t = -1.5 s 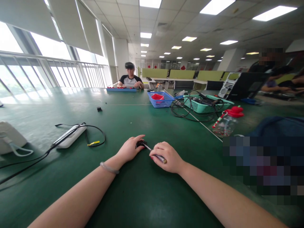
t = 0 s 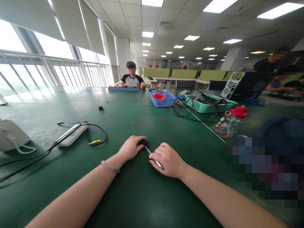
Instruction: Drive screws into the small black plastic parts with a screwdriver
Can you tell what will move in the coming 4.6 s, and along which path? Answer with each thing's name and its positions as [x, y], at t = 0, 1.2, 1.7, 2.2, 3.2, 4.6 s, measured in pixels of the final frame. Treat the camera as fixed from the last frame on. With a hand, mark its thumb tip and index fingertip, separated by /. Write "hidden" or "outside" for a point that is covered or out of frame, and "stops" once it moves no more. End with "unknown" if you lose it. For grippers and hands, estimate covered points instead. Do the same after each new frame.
slim silver screwdriver: [155, 159] [152, 159] [152, 157] [152, 157] [150, 162] [153, 155]
right hand: [151, 160]/[151, 159] [150, 163]/[146, 157] [149, 162]/[148, 158] [151, 161]/[149, 158] [150, 168]/[146, 164] [152, 160]/[150, 158]

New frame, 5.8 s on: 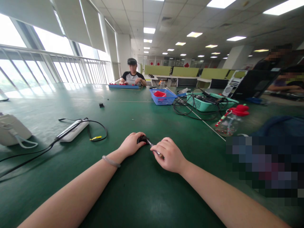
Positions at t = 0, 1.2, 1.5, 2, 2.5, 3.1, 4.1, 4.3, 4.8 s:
slim silver screwdriver: [155, 149] [155, 149] [153, 151] [148, 156] [151, 153] [151, 153] stops
right hand: [154, 152]/[151, 151] [154, 154]/[150, 152] [153, 155]/[149, 153] [147, 161]/[145, 159] [149, 158]/[147, 156] [149, 156]/[147, 155] [150, 154]/[148, 153] stops

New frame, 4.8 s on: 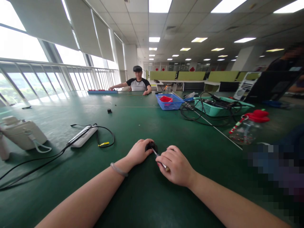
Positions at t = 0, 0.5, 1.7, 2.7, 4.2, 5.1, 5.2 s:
slim silver screwdriver: [161, 160] [160, 162] [169, 146] [170, 148] [166, 155] [169, 143] [171, 141]
left hand: [151, 150]/[154, 142] [151, 150]/[154, 143] [151, 153]/[155, 144] [153, 153]/[154, 144] [153, 153]/[155, 142] [147, 142]/[150, 135] [145, 141]/[148, 135]
right hand: [159, 163]/[156, 162] [158, 164]/[156, 164] [169, 142]/[167, 145] [168, 144]/[166, 149] [164, 155]/[162, 156] [172, 144]/[168, 143] [172, 142]/[169, 141]

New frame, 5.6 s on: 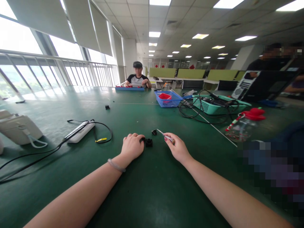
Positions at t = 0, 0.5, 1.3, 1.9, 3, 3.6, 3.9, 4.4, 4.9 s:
black plastic block part: [149, 143] [147, 144] [150, 148] [128, 160] [79, 161] stops
left hand: [142, 140]/[145, 137] [152, 146]/[153, 141] [153, 150]/[156, 146] [131, 161]/[134, 156] [76, 153]/[79, 148] [69, 150]/[77, 149] [76, 152]/[75, 147] [79, 159]/[80, 149] [73, 155]/[73, 152]
right hand: [165, 138]/[163, 135] [162, 139]/[160, 135] [173, 133]/[168, 134] [171, 135]/[166, 136] [170, 136]/[165, 137] stops

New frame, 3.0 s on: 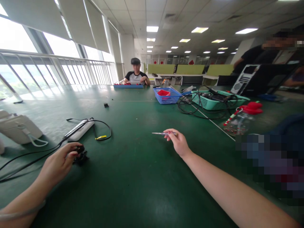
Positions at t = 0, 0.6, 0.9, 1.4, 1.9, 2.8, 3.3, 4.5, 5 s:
left hand: [77, 150]/[80, 145] [70, 148]/[78, 147] [77, 149]/[76, 145] [80, 156]/[81, 146] [74, 152]/[74, 149] [66, 148]/[72, 152] [75, 151]/[74, 145] [83, 155]/[81, 151] [86, 156]/[84, 149]

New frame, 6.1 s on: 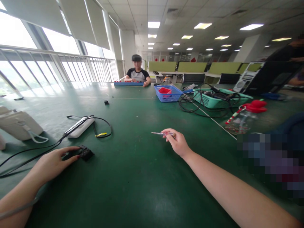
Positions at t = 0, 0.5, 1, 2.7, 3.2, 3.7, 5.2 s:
slim silver screwdriver: [163, 134] [163, 134] [164, 133] hidden hidden [173, 116] [165, 128]
black plastic block part: [85, 153] [86, 153] [100, 156] [156, 140] stops
left hand: [79, 153]/[77, 147] [89, 157]/[90, 146] [97, 161]/[103, 149] unknown

